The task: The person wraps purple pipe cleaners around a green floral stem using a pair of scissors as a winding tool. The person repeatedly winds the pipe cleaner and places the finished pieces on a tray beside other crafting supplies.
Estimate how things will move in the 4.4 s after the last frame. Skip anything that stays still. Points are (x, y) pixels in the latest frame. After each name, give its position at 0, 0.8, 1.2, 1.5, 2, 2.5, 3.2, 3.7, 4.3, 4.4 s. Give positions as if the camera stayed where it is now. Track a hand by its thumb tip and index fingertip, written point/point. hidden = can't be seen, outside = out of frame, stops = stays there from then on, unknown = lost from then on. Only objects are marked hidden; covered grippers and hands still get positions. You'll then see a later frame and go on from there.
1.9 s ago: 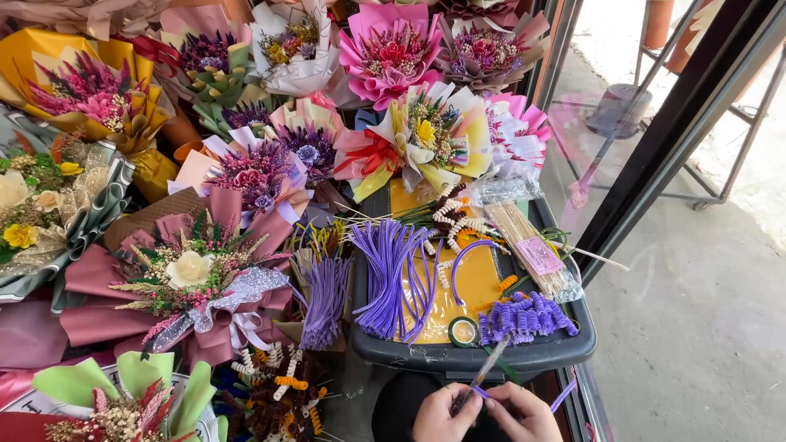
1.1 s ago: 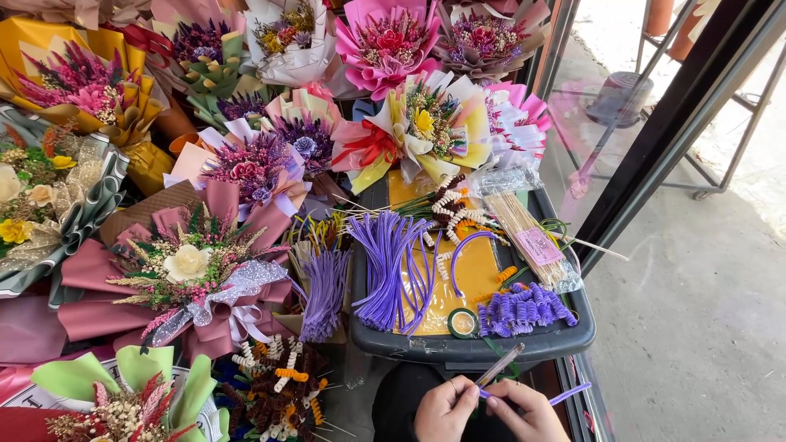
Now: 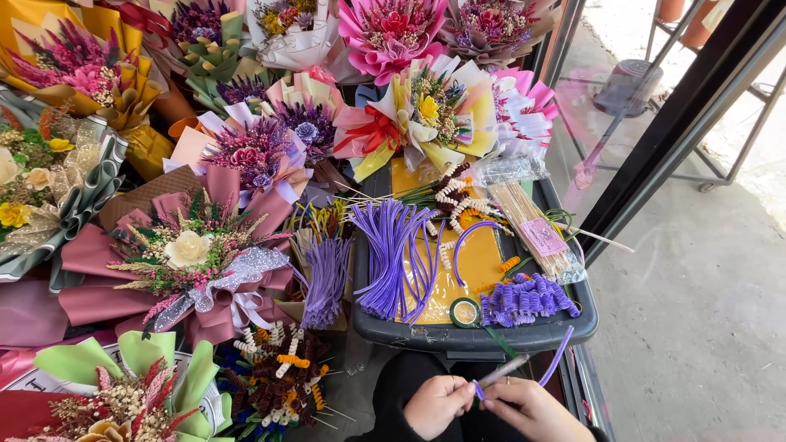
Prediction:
slim metal scissors (winding tool): (491, 377) (495, 384) (489, 411) (488, 371) (506, 426) (489, 378) (471, 376) (477, 402) (492, 408) (500, 417)
purple pipe cleaner: (548, 372) (488, 397) (551, 362) (485, 382) (498, 416) (480, 387) (463, 382) (467, 403) (482, 409) (487, 418)
left hand: (475, 386)/(466, 411) (479, 386)/(466, 413) (479, 410)/(462, 430) (474, 377)/(463, 403) (496, 423)/outside (470, 385)/(458, 413) (452, 383)/(440, 406) (460, 404)/(436, 426) (469, 411)/(455, 435) (476, 419)/(452, 440)
right hand: (485, 407)/(485, 413) (492, 410)/(486, 414) (486, 398)/(494, 397) (494, 399)/(493, 406) (499, 399)/(501, 400) (488, 401)/(487, 414) (476, 403)/(472, 406) (480, 384)/(485, 385) (482, 394)/(481, 402) (485, 389)/(482, 392)

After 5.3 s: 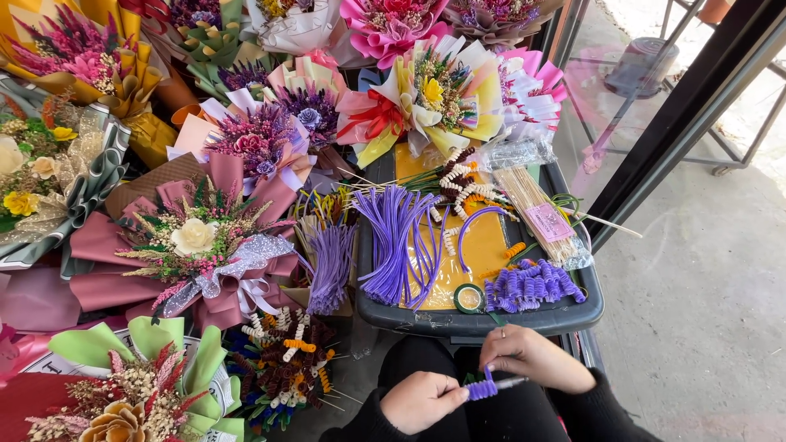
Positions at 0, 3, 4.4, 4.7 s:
slim metal scissors (winding tool): (491, 387) (479, 380) (475, 407) (475, 405)
purple pipe cleaner: (483, 389) (479, 386) (474, 407) (471, 409)
left hand: (467, 393)/(444, 410) (469, 399)/(467, 424) (473, 401)/(467, 434) (471, 405)/(471, 428)
right hand: (483, 368)/(485, 375) (476, 364)/(473, 369) (477, 407)/(467, 400) (475, 412)/(473, 406)

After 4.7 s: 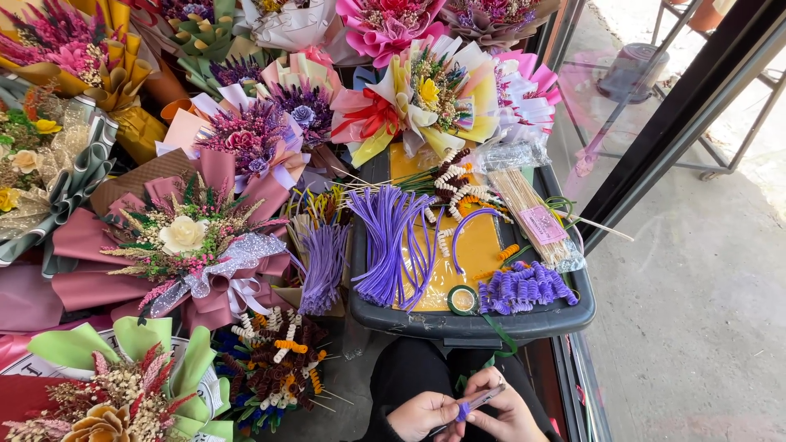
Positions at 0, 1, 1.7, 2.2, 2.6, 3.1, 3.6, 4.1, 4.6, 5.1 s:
slim metal scissors (winding tool): (467, 408) (478, 404) (471, 367) (473, 363) (465, 370) (464, 361) (469, 369) (468, 375) (464, 377) (461, 370)
purple pipe cleaner: (463, 411) (473, 405) (469, 367) (469, 364) (464, 370) (464, 361) (463, 369) (465, 375) (465, 377) (465, 370)
left hand: (463, 407)/(463, 430) (474, 398)/(464, 428) (463, 374)/(447, 390) (457, 375)/(447, 365) (460, 374)/(451, 372) (454, 365)/(451, 361) (453, 377)/(446, 369) (464, 378)/(464, 379) (468, 385)/(464, 382) (466, 377)/(462, 375)
right hand: (468, 415)/(465, 408) (475, 412)/(471, 403) (480, 369)/(480, 362) (485, 366)/(483, 353) (470, 377)/(474, 374) (471, 371)/(469, 350) (475, 374)/(475, 368) (468, 381)/(469, 373) (470, 385)/(470, 377) (469, 376)/(467, 368)

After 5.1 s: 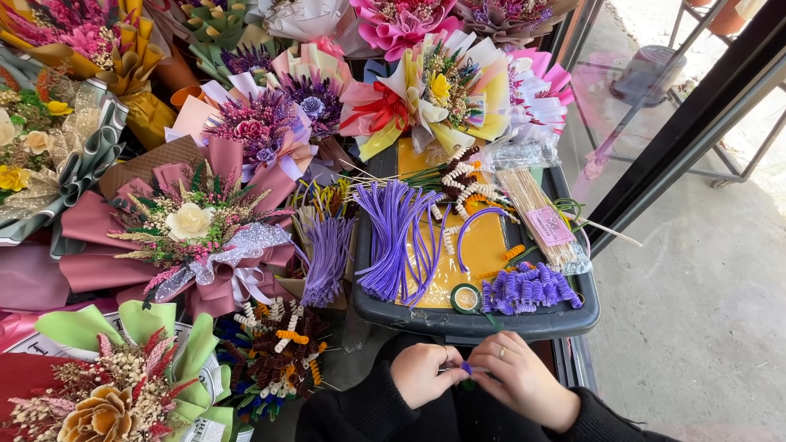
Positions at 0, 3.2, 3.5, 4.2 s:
slim metal scissors (winding tool): (462, 367) hidden hidden (449, 346)
purple pipe cleaner: hidden (440, 236) (446, 242) (495, 219)
right hand: (470, 374)/(468, 365) (439, 279)/(434, 276) (449, 244)/(448, 240) (511, 231)/(492, 235)

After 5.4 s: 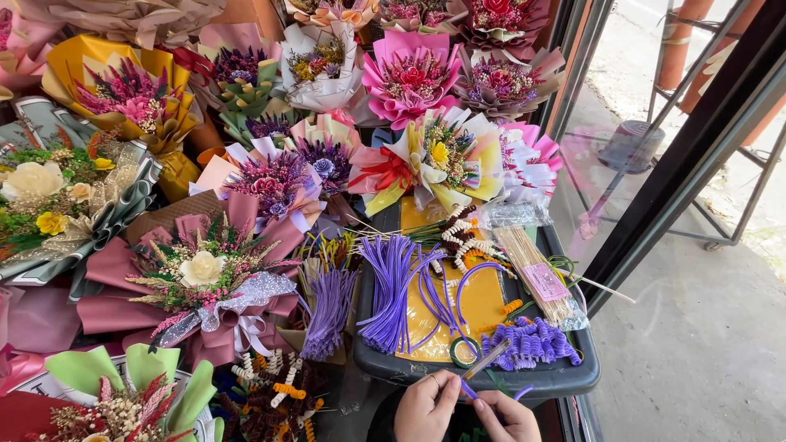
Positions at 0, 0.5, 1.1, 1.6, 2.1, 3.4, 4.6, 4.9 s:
slim metal scissors (winding tool): (476, 368) outside (459, 369) (496, 432) (476, 378) (480, 405) (471, 383) (505, 431)
purple pipe cleaner: (473, 394) (537, 371) (535, 380) (476, 420) (541, 392) (474, 406) (468, 389) (489, 433)
left hand: (457, 377)/(459, 391) (478, 440)/outside (445, 376)/(444, 392) (476, 428)/outside (458, 384)/(449, 410) (468, 406)/(460, 430) (452, 387)/(440, 414) (478, 430)/outside
right hand: (475, 403)/(467, 402) (480, 413)/(473, 414) (466, 403)/(463, 397) (471, 401)/(478, 408) (480, 410)/(472, 410) (484, 398)/(491, 395) (492, 411)/(482, 408) (486, 412)/(475, 414)

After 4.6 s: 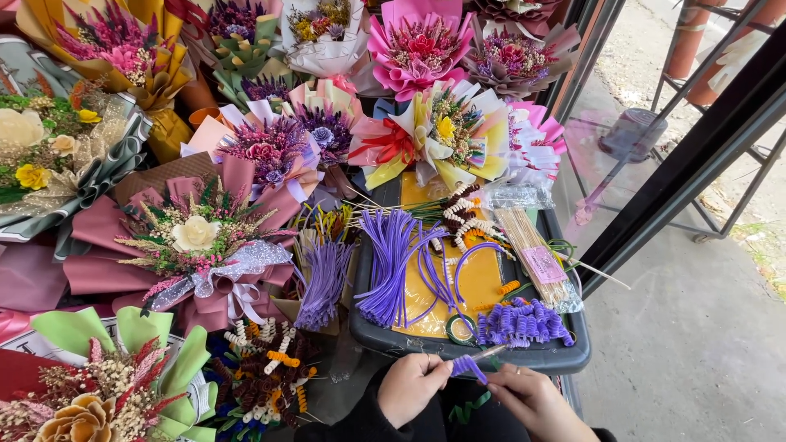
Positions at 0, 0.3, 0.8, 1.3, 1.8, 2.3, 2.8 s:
slim metal scissors (winding tool): (470, 361) (503, 408) (456, 362) (486, 390) (459, 361) (471, 372) (463, 376)
purple pipe cleaner: (467, 366) (488, 410) (453, 364) (474, 393) (460, 361) (467, 374) (465, 374)
left hand: (451, 364)/(439, 389) (477, 406)/(457, 431) (440, 366)/(430, 391) (459, 392)/(447, 419) (443, 366)/(435, 389) (451, 378)/(437, 405) (451, 378)/(445, 396)
right hand: (490, 389)/(479, 385) (486, 389)/(473, 390) (479, 373)/(480, 368) (482, 384)/(476, 390) (492, 371)/(486, 363) (481, 366)/(478, 366) (483, 370)/(485, 367)

